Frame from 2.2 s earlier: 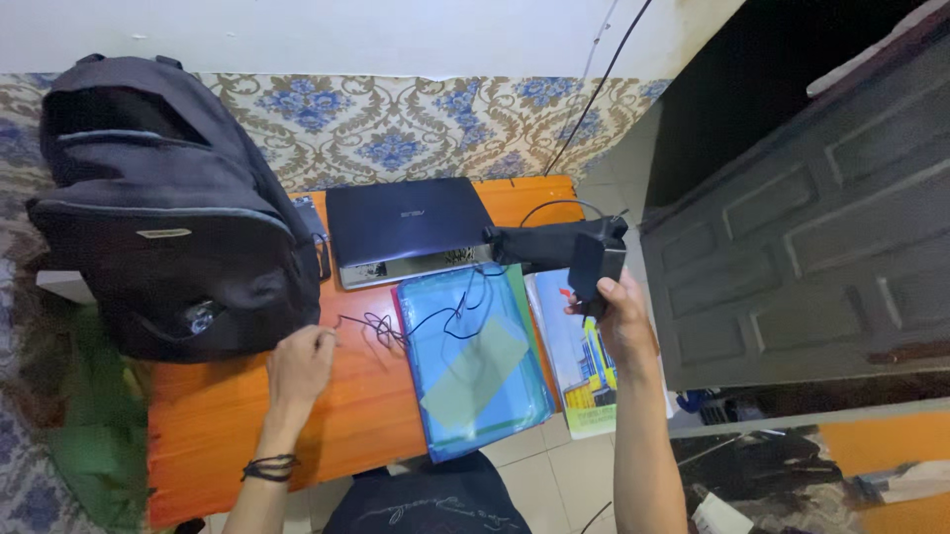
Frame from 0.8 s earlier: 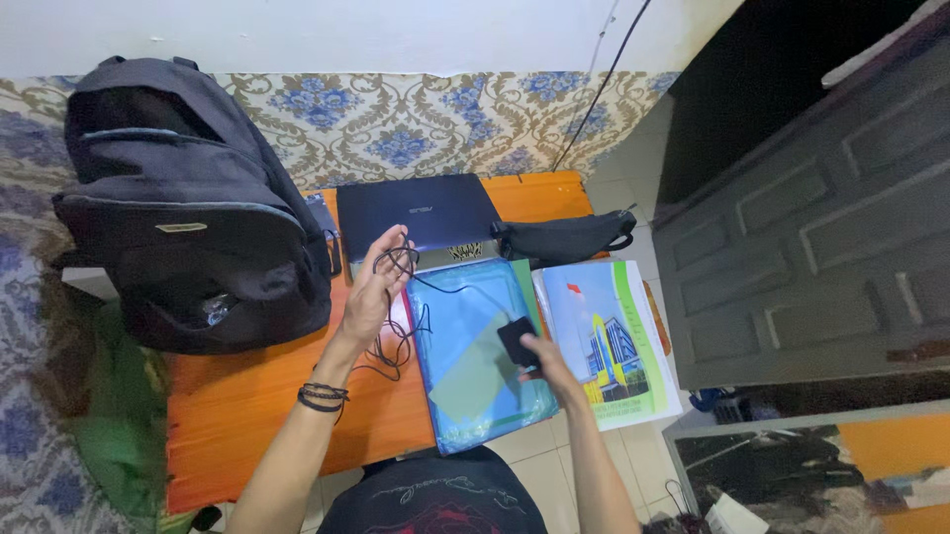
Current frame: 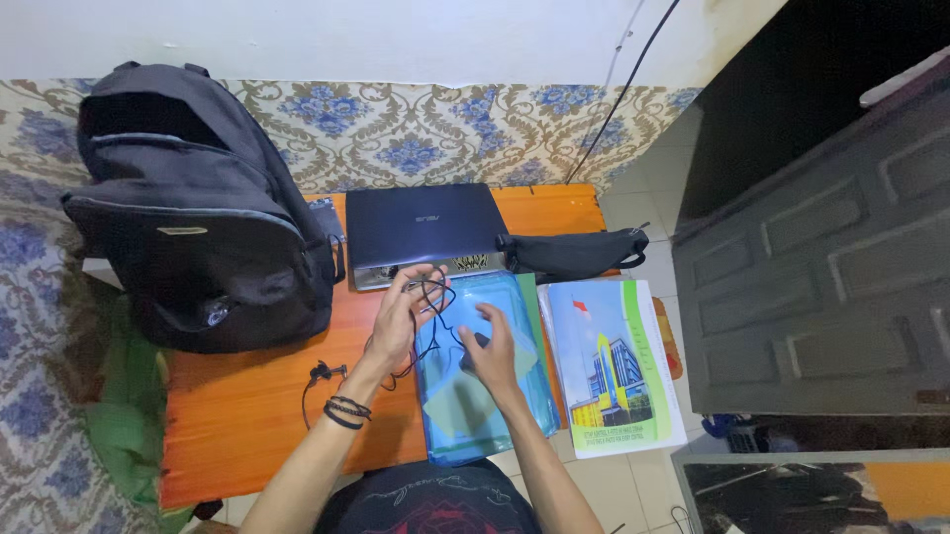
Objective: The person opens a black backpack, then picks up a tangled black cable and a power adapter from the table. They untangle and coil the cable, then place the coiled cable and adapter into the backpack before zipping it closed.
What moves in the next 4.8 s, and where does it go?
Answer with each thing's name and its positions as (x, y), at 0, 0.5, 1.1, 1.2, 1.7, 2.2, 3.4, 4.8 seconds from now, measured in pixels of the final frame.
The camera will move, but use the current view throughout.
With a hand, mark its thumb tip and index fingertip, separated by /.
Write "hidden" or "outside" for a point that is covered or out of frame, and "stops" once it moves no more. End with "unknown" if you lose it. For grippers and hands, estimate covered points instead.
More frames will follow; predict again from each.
black power adapter with cable: (463, 329) (433, 317) (455, 311) (466, 309) (468, 316) (463, 328) (477, 341) (483, 328)
left hand: (415, 287)/(429, 270) (419, 297)/(412, 273) (449, 281)/(438, 287) (461, 293)/(452, 298) (423, 303)/(418, 320) (436, 273)/(431, 295) (419, 261)/(418, 286) (377, 259)/(374, 284)
right hand: (459, 333)/(478, 309) (454, 311)/(446, 324) (439, 328)/(444, 332) (442, 326)/(447, 327) (510, 275)/(504, 282) (485, 337)/(489, 336) (487, 288)/(477, 313) (581, 240)/(573, 256)

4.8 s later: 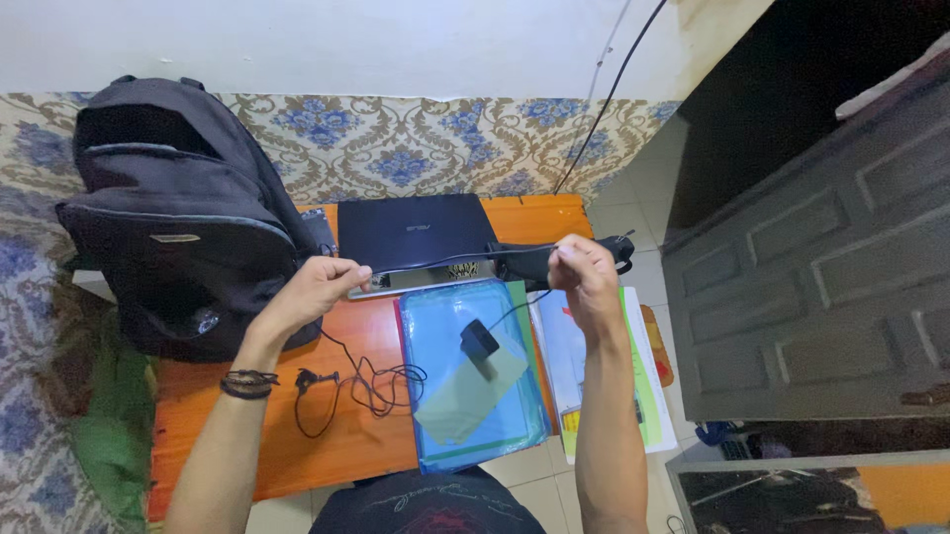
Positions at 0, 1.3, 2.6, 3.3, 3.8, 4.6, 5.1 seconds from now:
black power adapter with cable: (472, 335) (491, 328) (494, 331) (490, 329) (483, 332) (495, 328) (493, 330)
left hand: (369, 270)/(367, 295) (396, 262)/(388, 294) (420, 263)/(426, 283) (439, 281)/(432, 301) (412, 267)/(400, 297) (363, 299)/(341, 319) (340, 275)/(341, 290)
right hand: (565, 249)/(558, 264) (522, 320)/(511, 321) (505, 270)/(498, 249) (485, 299)/(484, 295) (465, 276)/(461, 283) (586, 232)/(595, 246) (534, 248)/(530, 251)

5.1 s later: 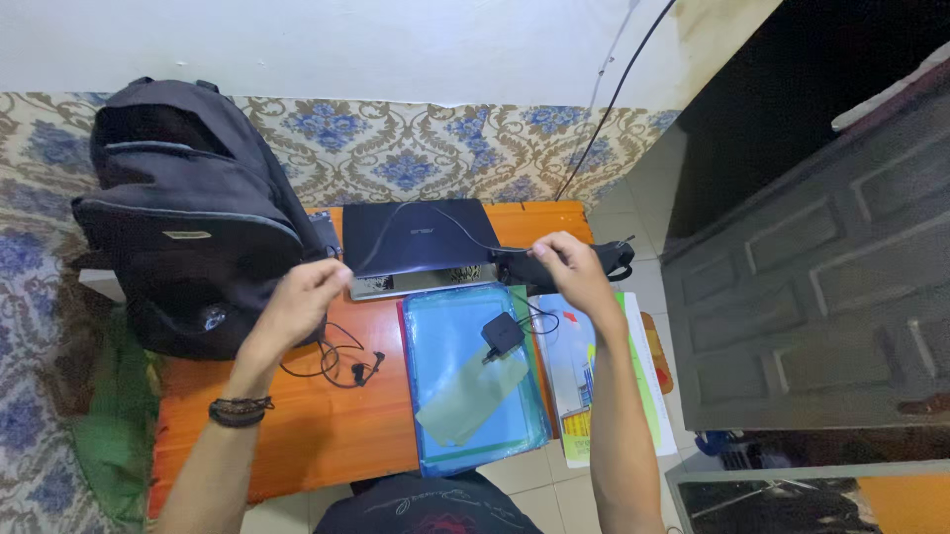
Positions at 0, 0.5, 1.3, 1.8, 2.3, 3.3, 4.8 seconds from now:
black power adapter with cable: (497, 331) (438, 328) (486, 326) (499, 326) (495, 329) (474, 343) (455, 334)
left hand: (348, 273)/(349, 288) (420, 267)/(403, 297) (406, 287)/(410, 275) (425, 288)/(415, 318) (337, 286)/(315, 307) (405, 276)/(390, 309) (372, 238)/(381, 265)
right hand: (539, 250)/(535, 254) (442, 299)/(420, 270) (493, 264)/(496, 272) (429, 332)/(434, 333) (571, 237)/(577, 244) (452, 274)/(449, 292) (463, 300)/(445, 295)

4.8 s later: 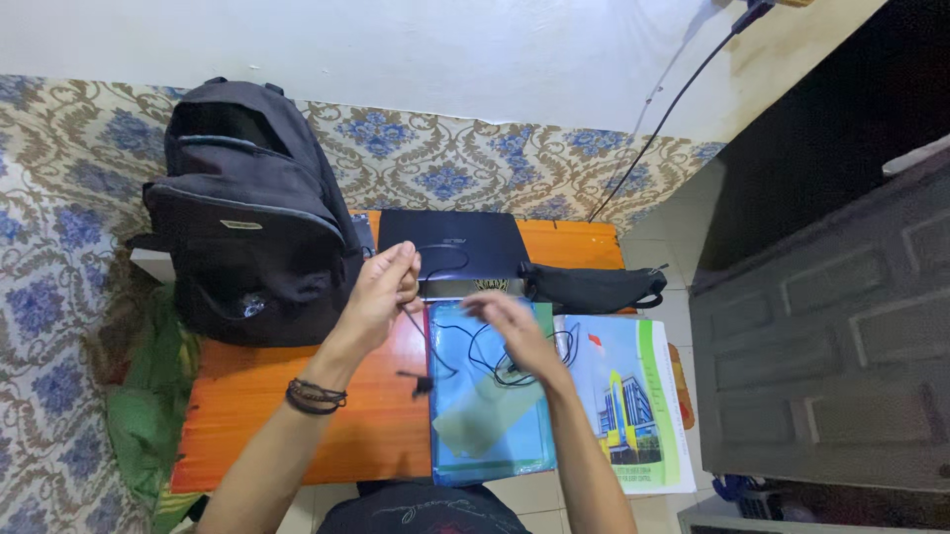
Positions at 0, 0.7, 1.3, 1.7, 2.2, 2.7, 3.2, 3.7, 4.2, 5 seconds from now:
black power adapter with cable: (478, 344) (502, 343) (507, 344) (501, 344) (504, 346) (517, 337) (523, 334) (510, 339) (505, 339) (499, 344)
left hand: (406, 245)/(413, 270) (348, 266)/(357, 266) (397, 301)/(405, 299) (437, 333)/(431, 310) (456, 331)/(475, 338) (460, 293)/(470, 285) (489, 323)/(494, 314) (474, 307)/(477, 299) (491, 334)/(483, 339) (471, 303)/(475, 328)
right hand: (487, 312)/(470, 305) (536, 311)/(526, 328) (538, 294)/(526, 301) (525, 298)/(514, 305) (535, 289)/(526, 288) (473, 323)/(459, 319) (475, 336)/(471, 329) (519, 322)/(487, 317) (502, 316)/(490, 311) (522, 303)/(533, 300)

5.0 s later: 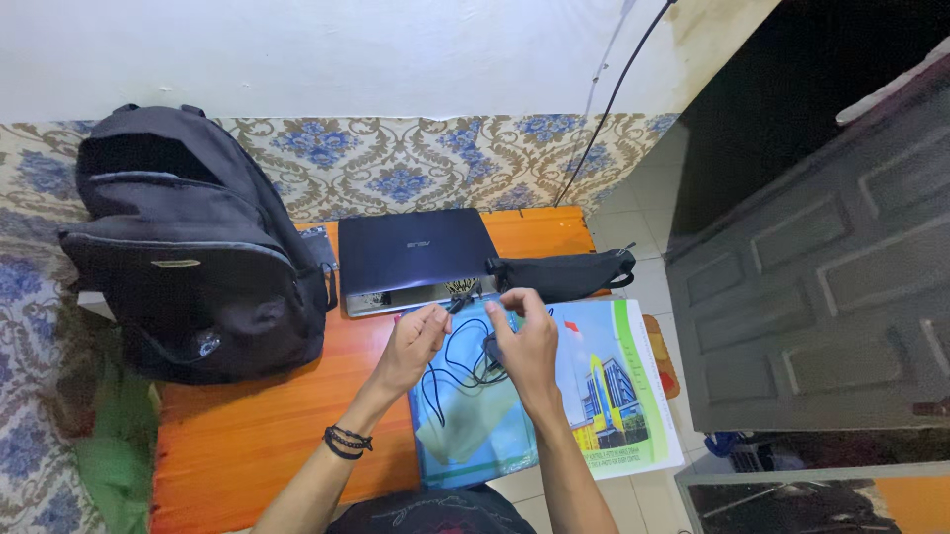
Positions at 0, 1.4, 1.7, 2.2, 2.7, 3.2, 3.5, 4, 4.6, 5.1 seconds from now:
black power adapter with cable: (472, 350) (463, 335) (465, 346) (469, 346) (471, 338) (483, 338) (480, 335) (480, 334) (479, 335) (455, 335)
left hand: (439, 311)/(447, 335) (382, 268)/(395, 288) (401, 292)/(404, 317) (417, 311)/(431, 331) (429, 309)/(453, 312) (403, 300)/(426, 312) (390, 291)/(409, 312) (412, 301)/(408, 334) (411, 293)/(403, 321) (340, 257)/(334, 283)
right hand: (491, 305)/(502, 301) (455, 354)/(456, 366) (475, 344)/(476, 348) (470, 307)/(466, 317) (446, 329)/(434, 307) (432, 350)/(432, 338) (451, 334)/(443, 321) (457, 322)/(448, 337) (451, 325)/(433, 325) (466, 345)/(464, 363)

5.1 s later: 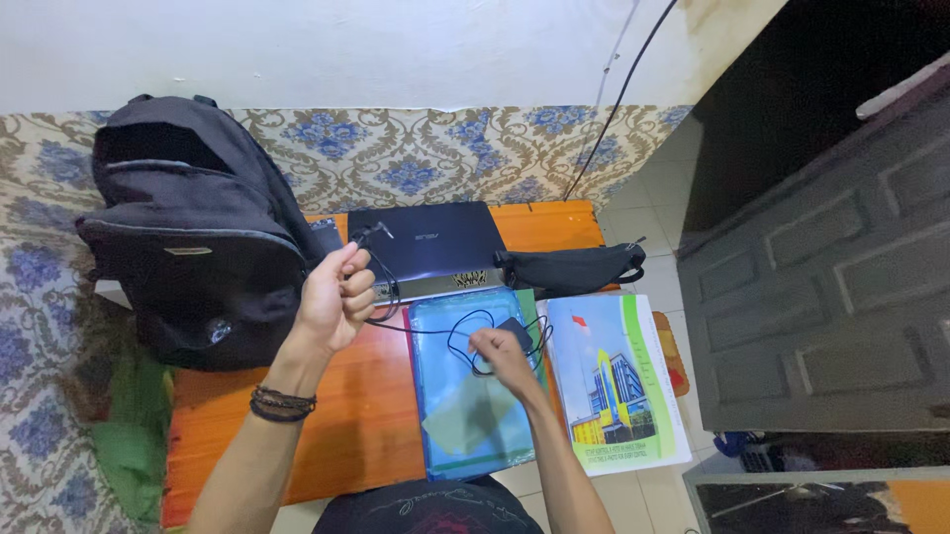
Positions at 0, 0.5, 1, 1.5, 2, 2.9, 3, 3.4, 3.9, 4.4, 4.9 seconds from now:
left hand: (350, 244)/(344, 269) (306, 236)/(296, 265) (407, 284)/(394, 311) (421, 296)/(451, 322) (399, 273)/(406, 292) (382, 287)/(367, 315) (364, 283)/(348, 310) (343, 278)/(333, 305) (440, 308)/(447, 323) (415, 307)/(413, 323) (434, 297)/(428, 311)
right hand: (474, 336)/(471, 353) (492, 310)/(488, 317) (470, 272)/(466, 284) (441, 281)/(439, 289) (427, 368)/(413, 349) (466, 326)/(469, 330) (471, 318)/(476, 322) (486, 289)/(490, 296) (447, 311)/(444, 301) (480, 310)/(477, 310) (440, 339)/(438, 334)

